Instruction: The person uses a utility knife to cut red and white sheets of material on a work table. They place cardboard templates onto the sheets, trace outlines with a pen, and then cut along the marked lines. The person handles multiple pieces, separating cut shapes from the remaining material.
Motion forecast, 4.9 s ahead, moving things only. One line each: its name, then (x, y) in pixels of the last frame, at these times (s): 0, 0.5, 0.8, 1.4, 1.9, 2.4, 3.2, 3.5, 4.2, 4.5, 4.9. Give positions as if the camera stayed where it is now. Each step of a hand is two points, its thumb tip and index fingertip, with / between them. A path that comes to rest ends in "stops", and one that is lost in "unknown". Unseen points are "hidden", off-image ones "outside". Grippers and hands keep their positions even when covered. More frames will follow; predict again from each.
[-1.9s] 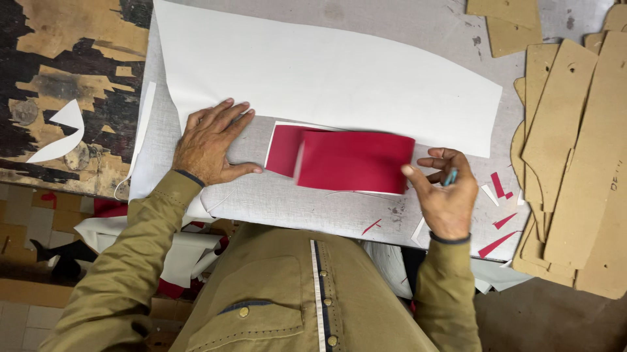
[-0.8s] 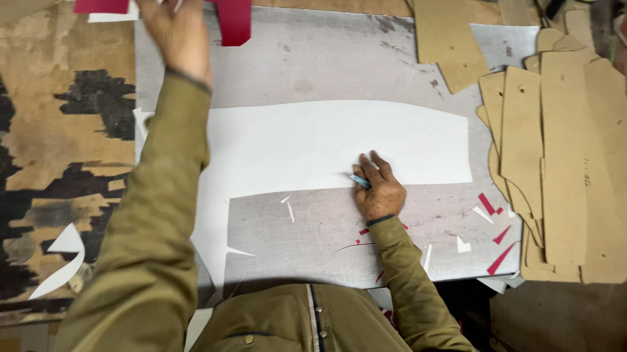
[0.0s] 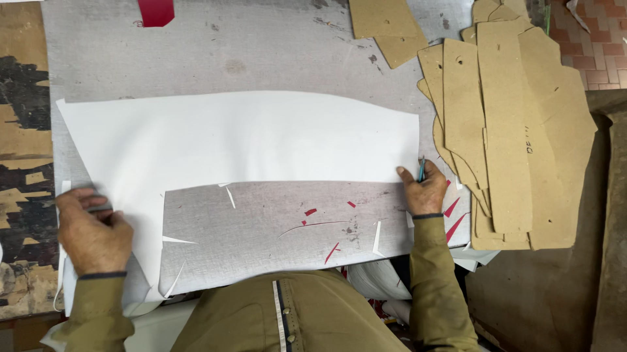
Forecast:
blue utility knife: (421, 169) (429, 36) (420, 17) (447, 161) (405, 204) (402, 199) (410, 205) (412, 204) (403, 203) stops
large white sheet: (245, 139) (230, 179) stops
rectangular cardboard template: (382, 17) (382, 17) (381, 20) (416, 87) (335, 173) (345, 167) (344, 174) (342, 178) (339, 178) (342, 178) (345, 176)
left hand: (118, 213)/(88, 198) (141, 242)/(106, 241) (220, 219)/(198, 204) (243, 215)/(201, 187) (288, 210)/(280, 188) (291, 208)/(286, 199) (288, 215)/(285, 197) (287, 217)/(284, 201) stops
right hand: (399, 167)/(409, 163) (390, 52)/(434, 20) (381, 54)/(418, 27) (442, 138)/(434, 124) (390, 204)/(399, 177) (397, 195)/(396, 183) (403, 196)/(415, 179) (406, 199)/(429, 175) (403, 200)/(401, 183) (402, 199)/(401, 183) (398, 195)/(400, 188)

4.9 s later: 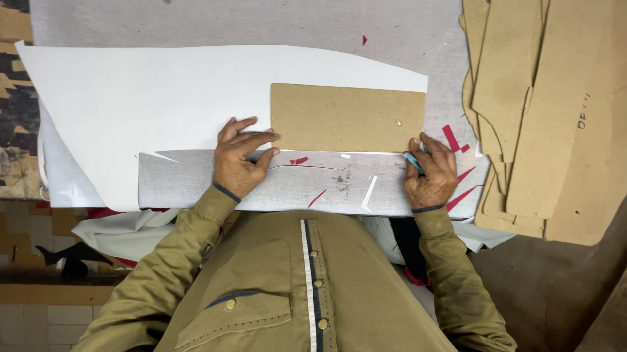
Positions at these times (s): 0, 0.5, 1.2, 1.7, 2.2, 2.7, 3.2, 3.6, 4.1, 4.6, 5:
blue utility knife: (413, 162) (364, 102) (366, 95) (434, 101) (423, 194) (278, 107) (279, 106) (292, 192) (472, 118) (345, 161) (313, 156)
left hand: (278, 151)/(278, 139) (320, 147)/(315, 115) (316, 152)/(312, 124) (337, 120)/(372, 101) (335, 119)/(373, 110) (303, 100)/(352, 102) (308, 105)/(349, 109) (346, 105)/(333, 94) (307, 121)/(342, 85) (305, 132)/(353, 88) (305, 133)/(354, 89)
right hand: (408, 153)/(411, 145) (360, 107)/(350, 92) (359, 102)/(341, 87) (429, 111)/(436, 99) (421, 189)/(422, 175) (270, 112)/(276, 88) (272, 100)/(276, 90) (290, 202)/(287, 185) (453, 111)/(462, 104) (343, 166)/(328, 155) (308, 167)/(291, 152)

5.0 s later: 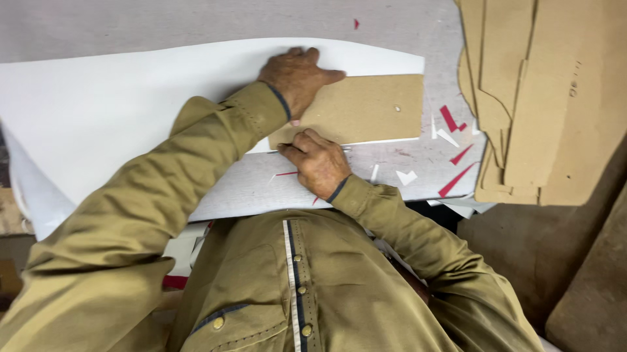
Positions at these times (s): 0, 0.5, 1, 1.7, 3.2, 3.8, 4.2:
blue utility knife: (309, 150) (455, 140) (475, 107) (573, 163) (459, 53) (424, 44) (395, 37)
large white sheet: (162, 103) (162, 103) (162, 103) (162, 103) (263, 117) (230, 94) (230, 94)
rectangular cardboard template: (345, 111) (345, 111) (305, 203) (301, 114) outside outside outside
red and white cut panel: hidden hidden (387, 128) (496, 151) outside outside outside
left hand: (297, 126)/(344, 75) (294, 119)/(340, 77) (255, 203)/(276, 192) (251, 128)/(287, 116) (149, 64)/(115, 26) unknown
right hand: (305, 161)/(285, 148) (467, 143)/(459, 134) (455, 115)/(463, 106) (554, 162)/(566, 165) (448, 59)/(463, 48) unknown

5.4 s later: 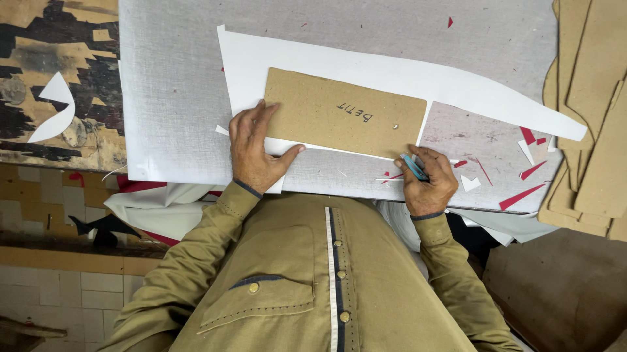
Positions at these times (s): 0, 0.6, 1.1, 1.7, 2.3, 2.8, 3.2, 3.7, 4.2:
blue utility knife: (413, 167) (414, 168) (417, 168) (425, 116) (315, 84) (492, 121) (429, 118) (417, 231) (278, 98)
left hand: (305, 149)/(277, 104) (295, 150)/(278, 117) (294, 153)/(281, 128) (310, 150)/(300, 116) (311, 152)/(311, 128) (310, 157)/(310, 123) (349, 117)/(391, 108) (340, 110)/(361, 109) (301, 83)/(343, 97)
right hand: (396, 162)/(411, 147) (401, 164)/(444, 142) (404, 167)/(417, 156) (426, 124)/(424, 108) (303, 92)/(287, 73) (478, 125)/(470, 113) (425, 124)/(432, 112) (403, 226)/(405, 208) (273, 99)/(282, 77)

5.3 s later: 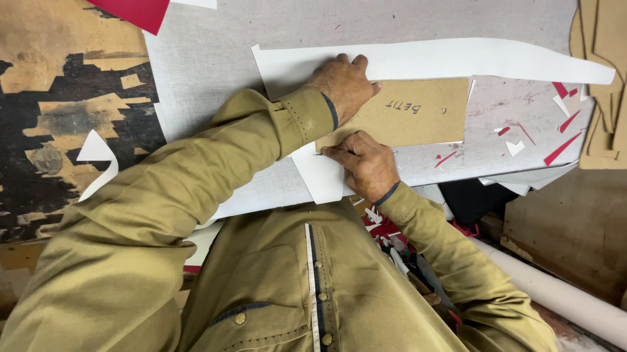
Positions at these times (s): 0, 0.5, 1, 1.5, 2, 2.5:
blue utility knife: (343, 156) (429, 144) (410, 81) (544, 19) outside hidden
rectangular cardboard template: (392, 113) (392, 113) (412, 160) (406, 148) stops
red and white cut panel: (142, 12) (142, 12) (142, 12) (142, 12) outside (324, 138)
red and white cut panel: hidden hidden (359, 104) (476, 6) outside (363, 99)
left hand: (354, 99)/(376, 86) (336, 100)/(374, 72) (348, 207)/(376, 162) (284, 83)/(263, 40) (237, 30)/(255, 12) (339, 47)/(330, 38)
right hand: (349, 160)/(327, 149) (425, 150)/(402, 142) (401, 110)/(402, 73) (504, 9)/(517, 6) outside (407, 69)/(378, 69)

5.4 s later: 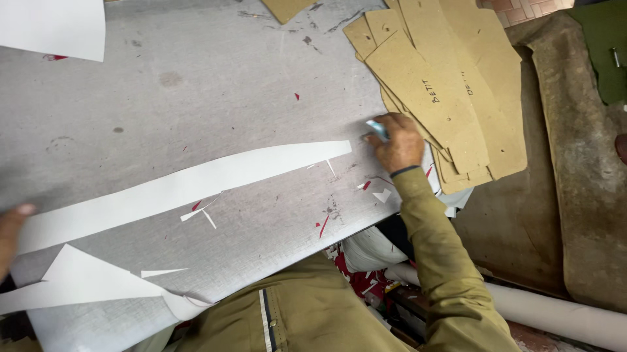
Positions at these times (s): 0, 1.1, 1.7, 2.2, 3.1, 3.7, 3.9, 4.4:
blue utility knife: (377, 129) (567, 88) (444, 127) outside (554, 58) (443, 20) (436, 8) (483, 35)
stack of cardboard templates: (456, 88) (485, 90) (295, 138) (285, 149) (268, 1) (307, 10) stops
small cardboard template with curved edge: (287, 8) (287, 8) (287, 8) (287, 8) (515, 13) (325, 148) (331, 148) (234, 101)
right hand: (365, 138)/(376, 120) (532, 101)/(527, 81) (476, 177)/(410, 106) (321, 15)/outside (534, 44)/(537, 41) (418, 36)/(440, 32) (411, 29)/(444, 13) (429, 23)/(441, 12)

